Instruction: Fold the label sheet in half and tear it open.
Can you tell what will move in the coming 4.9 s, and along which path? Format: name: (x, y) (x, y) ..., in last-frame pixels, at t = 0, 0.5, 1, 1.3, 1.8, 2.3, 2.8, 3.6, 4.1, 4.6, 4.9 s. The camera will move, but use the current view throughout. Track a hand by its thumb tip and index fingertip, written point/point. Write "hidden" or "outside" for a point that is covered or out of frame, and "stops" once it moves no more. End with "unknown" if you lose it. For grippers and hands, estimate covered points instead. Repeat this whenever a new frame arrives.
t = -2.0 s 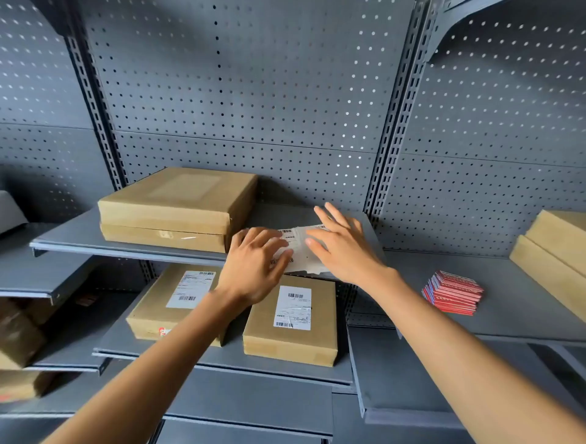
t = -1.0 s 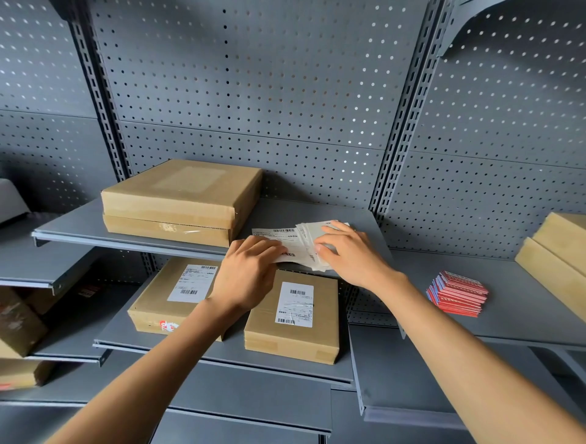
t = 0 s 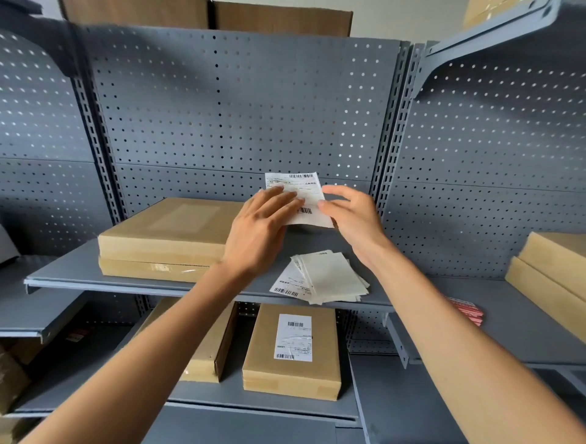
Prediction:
white printed shipping label: (299, 198) (268, 151) (207, 131) (194, 129) (188, 121) (187, 123) (186, 125) (183, 175) (155, 157) (155, 156) (165, 156)
left hand: (284, 212)/(294, 198) (246, 183)/(265, 159) (185, 164)/(194, 143) (178, 167)/(180, 140) (170, 169)/(173, 169) (160, 164)/(169, 170) (159, 162)/(166, 169) (160, 166)/(167, 169) (167, 166)/(172, 169) (164, 166)/(169, 167) (160, 168)/(163, 168)
right hand: (320, 204)/(320, 190) (292, 167)/(296, 150) (230, 148)/(233, 135) (219, 145)/(220, 134) (213, 138)/(214, 128) (212, 140)/(214, 131) (213, 143)/(215, 134) (192, 158)/(196, 151) (159, 163)/(165, 161) (167, 157)/(162, 162) (176, 149)/(170, 154)

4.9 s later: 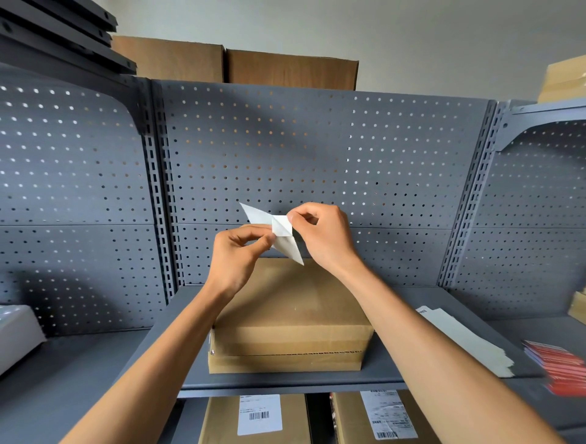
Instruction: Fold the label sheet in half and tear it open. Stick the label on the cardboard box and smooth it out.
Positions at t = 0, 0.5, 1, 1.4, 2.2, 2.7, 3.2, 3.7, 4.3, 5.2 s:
white printed shipping label: (283, 225) (292, 216) (301, 211) (307, 212) (319, 208) (322, 203) (316, 221) (293, 227) (290, 233) (265, 210)
translucent label backing paper: (283, 243) (266, 220) (268, 218) (258, 220) (228, 220) (218, 219) (186, 250) (196, 299) (208, 308) (208, 308)
left hand: (270, 236)/(276, 237) (256, 237)/(263, 242) (238, 232)/(247, 235) (222, 229)/(229, 229) (190, 230)/(194, 231) (173, 230)/(176, 228) (173, 239)/(180, 241) (195, 276)/(200, 279) (234, 246)/(235, 257) (261, 213)/(262, 221)
right hand: (296, 217)/(289, 223) (317, 205)/(309, 208) (331, 199)/(324, 202) (337, 197)/(330, 200) (357, 195)/(350, 198) (362, 195)/(355, 196) (337, 194)/(328, 194) (313, 204)/(305, 205) (311, 209)/(303, 211) (286, 231)/(286, 234)

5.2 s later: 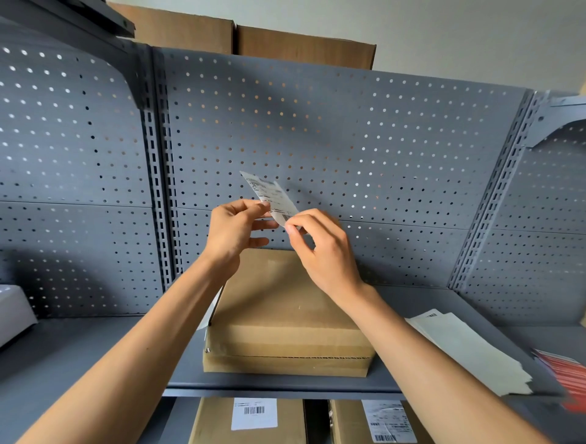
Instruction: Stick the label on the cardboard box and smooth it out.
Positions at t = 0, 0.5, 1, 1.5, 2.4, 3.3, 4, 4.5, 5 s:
white printed shipping label: (272, 199) (266, 204) (278, 194) (291, 207) (293, 253) (293, 276) (292, 280) (292, 283) (292, 285)
left hand: (267, 202)/(268, 211) (255, 208)/(255, 212) (249, 205)/(250, 210) (261, 207)/(259, 219) (263, 251)/(263, 260) (267, 272)/(265, 278) (270, 276)/(262, 282) (267, 279)/(256, 285) (281, 251)/(272, 243)
right hand: (294, 223)/(293, 227) (311, 218)/(310, 212) (303, 203)/(298, 204) (323, 216)/(319, 226) (322, 255)/(338, 264) (319, 280)/(334, 285) (322, 287)/(332, 293) (317, 286)/(327, 287) (305, 255)/(313, 256)

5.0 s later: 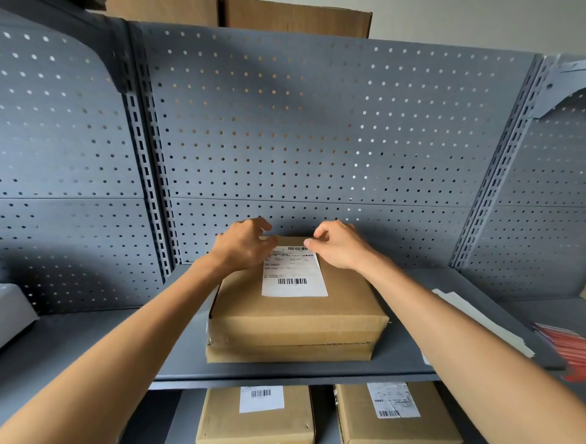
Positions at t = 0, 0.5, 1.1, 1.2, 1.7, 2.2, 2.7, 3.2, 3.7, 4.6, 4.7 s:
left hand: (280, 237)/(270, 230) (288, 236)/(278, 239) (286, 239)/(277, 239) (278, 239)/(278, 239) (260, 238)/(279, 237) (287, 244)/(269, 247) (276, 247)/(267, 241) (262, 247)/(262, 241) (290, 249)/(271, 244) (273, 255)/(266, 266) (269, 254)/(269, 254)
right hand: (304, 241)/(313, 241) (293, 234)/(305, 239) (293, 240)/(305, 240) (297, 239)/(304, 238) (317, 238)/(305, 238) (290, 246)/(305, 238) (302, 248)/(308, 236) (316, 248)/(315, 238) (292, 251)/(311, 244) (318, 255)/(312, 245) (323, 254)/(312, 245)

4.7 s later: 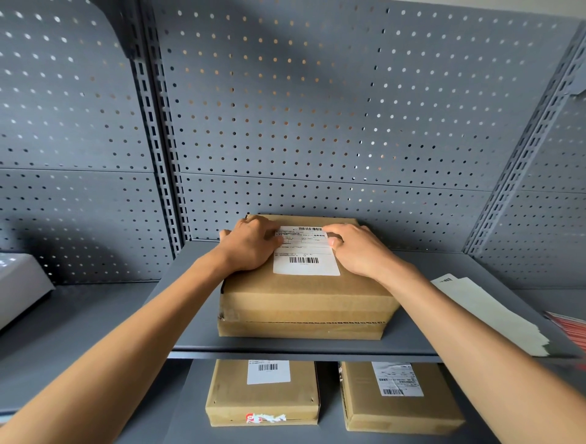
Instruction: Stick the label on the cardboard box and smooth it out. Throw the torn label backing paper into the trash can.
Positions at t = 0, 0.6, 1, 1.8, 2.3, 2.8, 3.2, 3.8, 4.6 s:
left hand: (280, 233)/(280, 233) (307, 247)/(278, 242) (293, 246)/(279, 247) (308, 254)/(273, 265) (299, 263)/(273, 259) (284, 259)/(283, 241) (298, 268)/(282, 235) (270, 271)/(277, 243) (206, 261)/(205, 250)
right hand: (335, 234)/(324, 226) (302, 242)/(320, 231) (317, 243)/(324, 225) (309, 245)/(324, 231) (323, 252)/(326, 228) (326, 253)/(331, 233) (301, 264)/(318, 235) (334, 269)/(331, 236) (321, 247)/(305, 225)

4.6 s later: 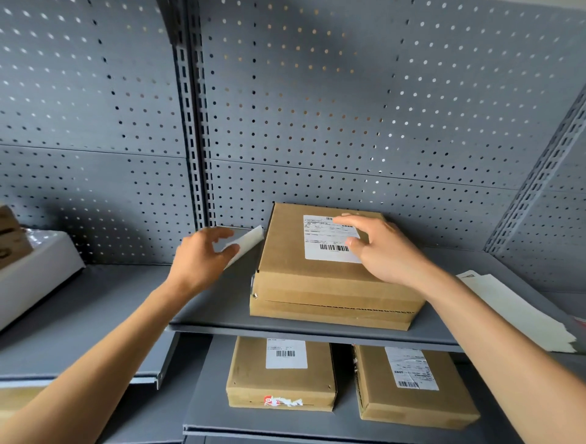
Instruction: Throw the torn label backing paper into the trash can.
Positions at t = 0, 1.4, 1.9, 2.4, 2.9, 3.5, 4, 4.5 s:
translucent label backing paper: (242, 244) (258, 204) (71, 257) outside hidden outside outside outside
left hand: (236, 245)/(234, 234) (214, 203)/(216, 195) outside unknown
right hand: (352, 235)/(336, 213) (284, 214)/(281, 175) (127, 250)/(113, 227) outside unknown

